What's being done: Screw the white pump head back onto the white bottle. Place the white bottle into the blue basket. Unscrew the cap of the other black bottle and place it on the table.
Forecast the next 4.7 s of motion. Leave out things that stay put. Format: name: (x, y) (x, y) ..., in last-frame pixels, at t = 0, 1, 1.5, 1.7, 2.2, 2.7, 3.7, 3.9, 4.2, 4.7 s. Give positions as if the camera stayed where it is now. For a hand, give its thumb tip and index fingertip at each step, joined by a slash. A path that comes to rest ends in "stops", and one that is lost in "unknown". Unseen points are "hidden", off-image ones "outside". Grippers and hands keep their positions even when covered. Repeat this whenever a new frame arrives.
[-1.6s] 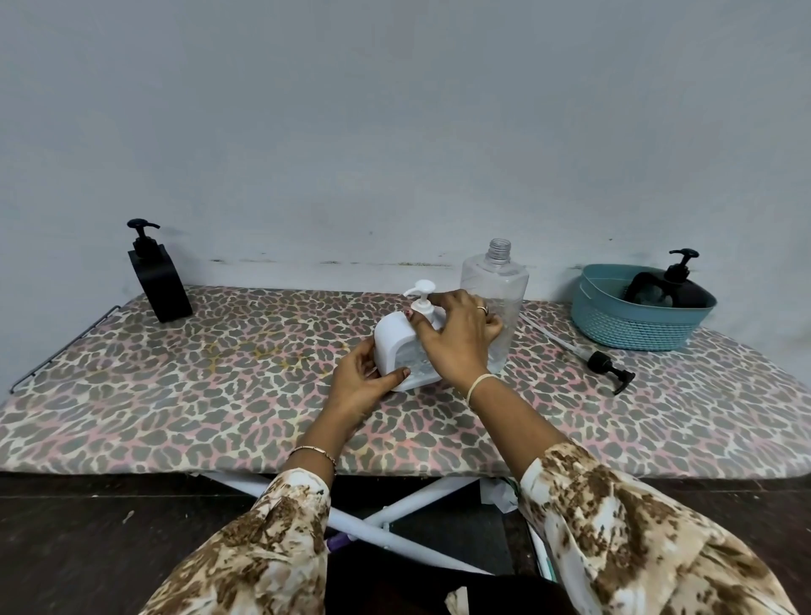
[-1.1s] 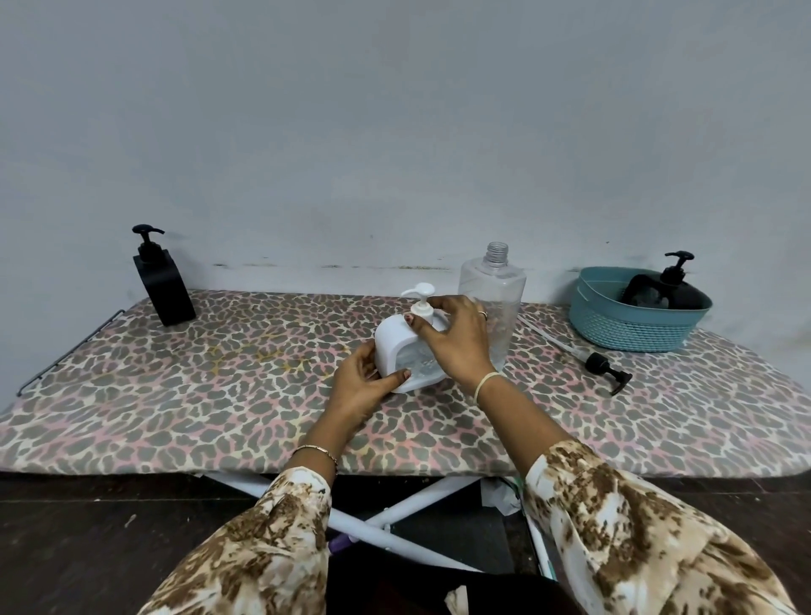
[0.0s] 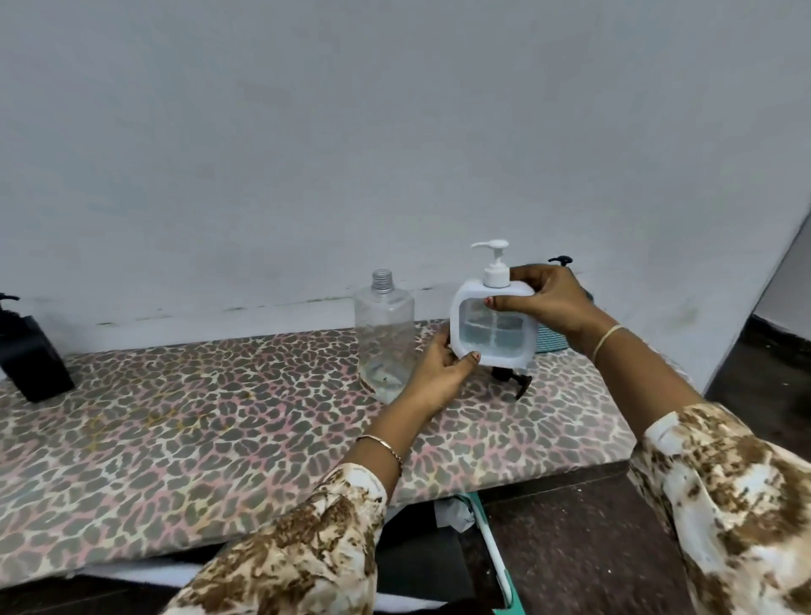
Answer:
white square dispenser bottle: (493, 323) (535, 290) (532, 304) stops
white pump head: (495, 261) (542, 252) (541, 271) stops
black square dispenser bottle: (32, 360) (32, 360) (32, 360) (32, 360) (32, 360) (32, 360) (20, 351) (22, 350) (30, 350) (166, 358)
black pump head: (5, 312) (5, 312) (5, 312) (5, 312) (5, 312) (5, 312) outside outside (10, 308) (150, 310)
left hand: (477, 354)/(463, 325) (518, 319)/(494, 288) (516, 326)/(490, 287) (517, 328)/(490, 288) (496, 337)/(488, 302) (355, 402)/(359, 371) (76, 358)/outside (72, 357)/(18, 355) (75, 362)/(40, 356) (196, 379)/(171, 362)
right hand: (489, 303)/(496, 279) (526, 274)/(556, 267) (530, 290)/(549, 289) (533, 287)/(550, 293) (521, 320)/(531, 307) (366, 399)/(367, 387) (243, 406)/(249, 382) (243, 407)/(249, 382) (243, 405)/(249, 381) (258, 396)/(264, 361)

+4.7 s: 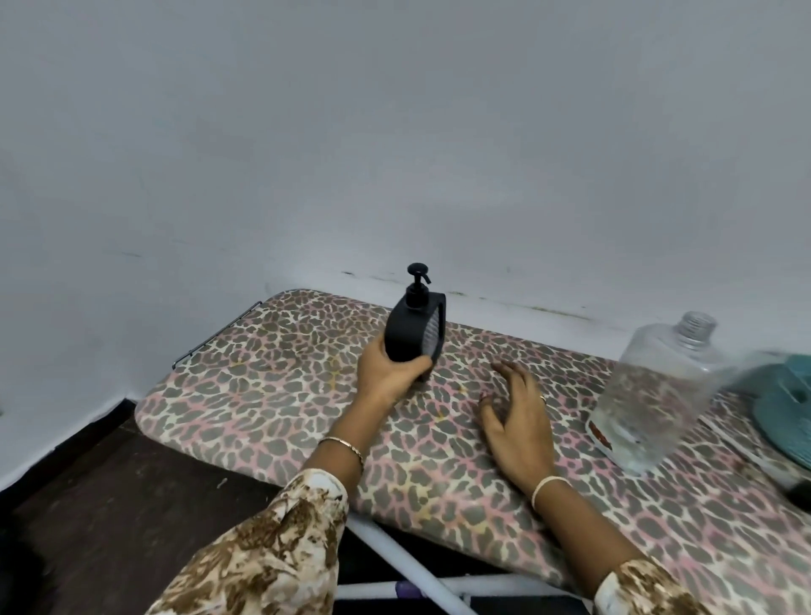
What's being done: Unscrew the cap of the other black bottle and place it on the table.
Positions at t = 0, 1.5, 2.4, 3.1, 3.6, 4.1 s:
black square dispenser bottle: (416, 332) (546, 413) (545, 415) (544, 415) (546, 415) (551, 414)
black pump head: (418, 283) (562, 353) (563, 353) (555, 351) (573, 349) (692, 365)
left hand: (430, 360)/(411, 335) (543, 438)/(520, 399) (540, 439)/(523, 405) (547, 436)/(521, 399) (547, 439)/(521, 399) (541, 438)/(508, 392)
right hand: (481, 400)/(493, 365) (529, 356)/(546, 346) (529, 361)/(556, 354) (527, 357)/(557, 355) (537, 360)/(552, 352) (663, 374)/(693, 350)

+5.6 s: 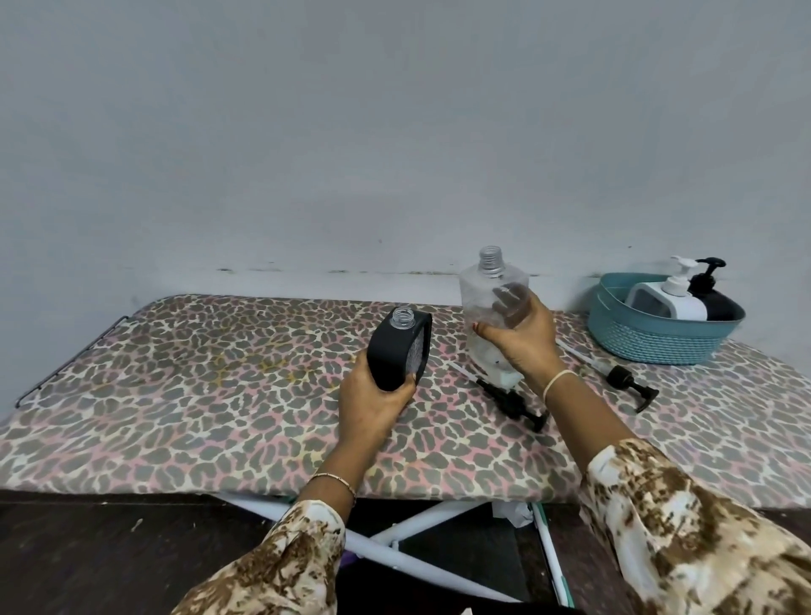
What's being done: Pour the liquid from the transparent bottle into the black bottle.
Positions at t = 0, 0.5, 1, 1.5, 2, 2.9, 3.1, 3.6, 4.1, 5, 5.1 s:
large transparent bottle: (495, 318) (494, 316) (495, 311) (496, 303) (497, 299) stops
left hand: (416, 377)/(385, 348) (416, 377)/(388, 349) (415, 377)/(385, 347) (415, 378)/(387, 348) (415, 377)/(388, 349) (415, 379)/(388, 351) (415, 379)/(387, 350) (416, 380)/(386, 350) (412, 390)/(386, 353) stops
right hand: (474, 324)/(501, 289) (494, 340)/(473, 274) (500, 331)/(468, 273) (501, 323)/(463, 271) (499, 317)/(462, 266) (501, 322)/(463, 271) stops

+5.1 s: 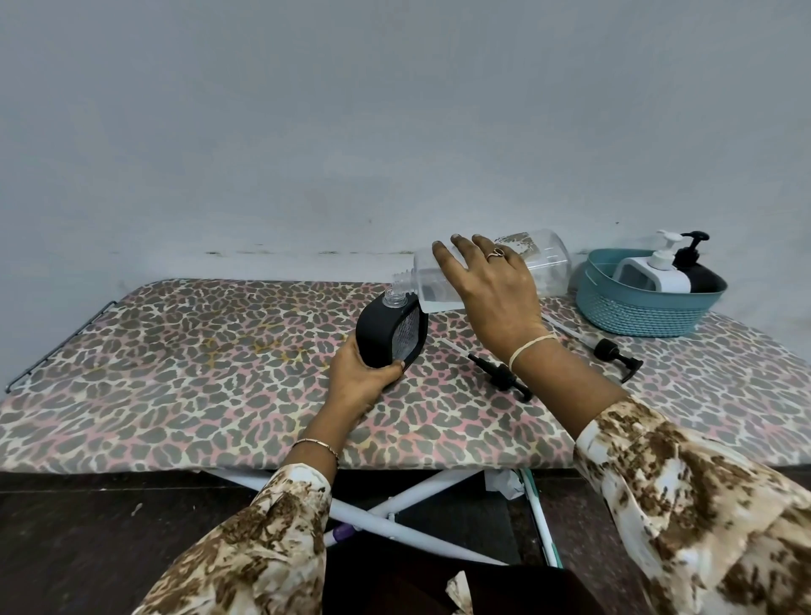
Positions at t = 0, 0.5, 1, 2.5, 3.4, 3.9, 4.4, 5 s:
large transparent bottle: (488, 270) (488, 268) (488, 268) (484, 260) (481, 250) (477, 244) (473, 235) (466, 226)
right hand: (491, 294)/(453, 248) (488, 288)/(451, 248) (490, 291)/(451, 247) (488, 280)/(449, 243) (475, 264)/(438, 239) (473, 258)/(435, 234) (462, 243)/(430, 230) (448, 234)/(420, 226)

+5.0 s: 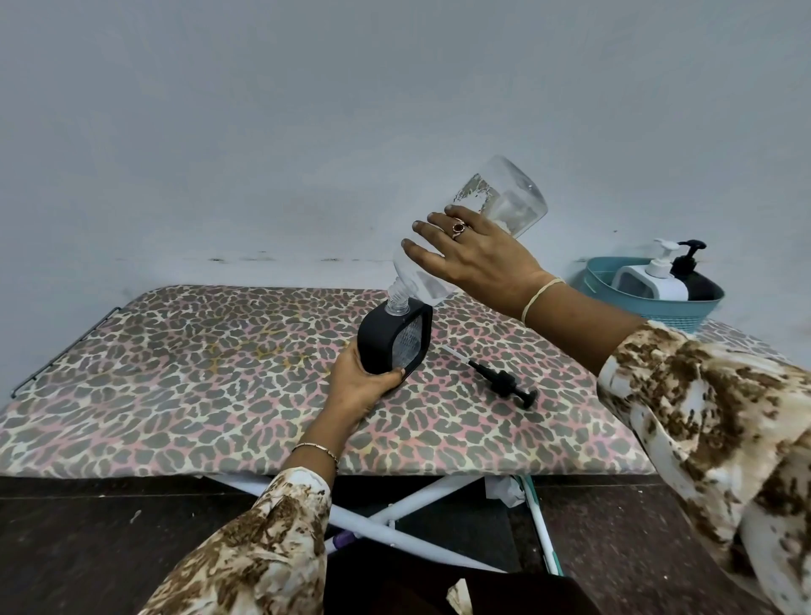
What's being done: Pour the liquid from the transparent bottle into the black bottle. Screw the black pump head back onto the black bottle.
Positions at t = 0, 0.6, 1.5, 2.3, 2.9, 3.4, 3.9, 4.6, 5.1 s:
black pump head: (503, 383) (503, 383) (503, 383) (503, 383) (503, 383) (503, 380) (509, 376) (472, 237) (430, 256)
large transparent bottle: (466, 235) (458, 225) (455, 221) (493, 272) (499, 296) stops
left hand: (403, 375)/(378, 342) (404, 374)/(379, 341) (403, 375)/(378, 341) (408, 361)/(375, 335) (407, 362)/(376, 336) (406, 355)/(360, 338) (398, 355)/(375, 332) (389, 354)/(366, 325) (390, 354)/(362, 323)
right hand: (449, 242)/(421, 235) (441, 241)/(410, 234) (436, 242)/(408, 237) (477, 299)/(504, 259) (481, 305)/(522, 288) (488, 382)/(534, 357) (509, 386)/(527, 378) (483, 212)/(492, 215) (423, 233)/(429, 231)

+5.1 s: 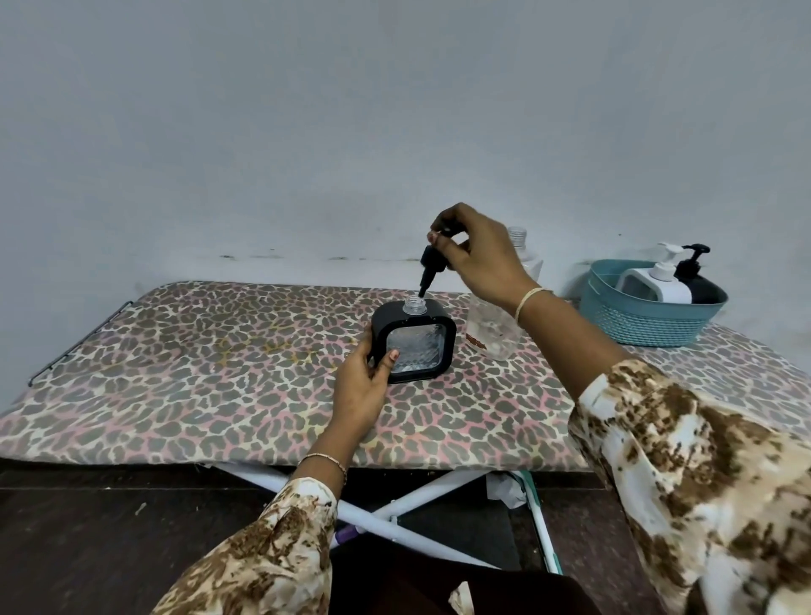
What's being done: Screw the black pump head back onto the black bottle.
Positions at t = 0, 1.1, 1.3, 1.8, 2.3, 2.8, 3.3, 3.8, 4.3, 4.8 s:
black pump head: (437, 255) (414, 291) stops
right hand: (432, 232)/(437, 230) (420, 299)/(412, 286) (422, 294)/(423, 283) (415, 291)/(424, 280) (413, 292)/(419, 285) (409, 293)/(420, 293) (408, 295)/(418, 292) (402, 294)/(422, 295) (403, 293)/(420, 290) (408, 293)/(422, 287)

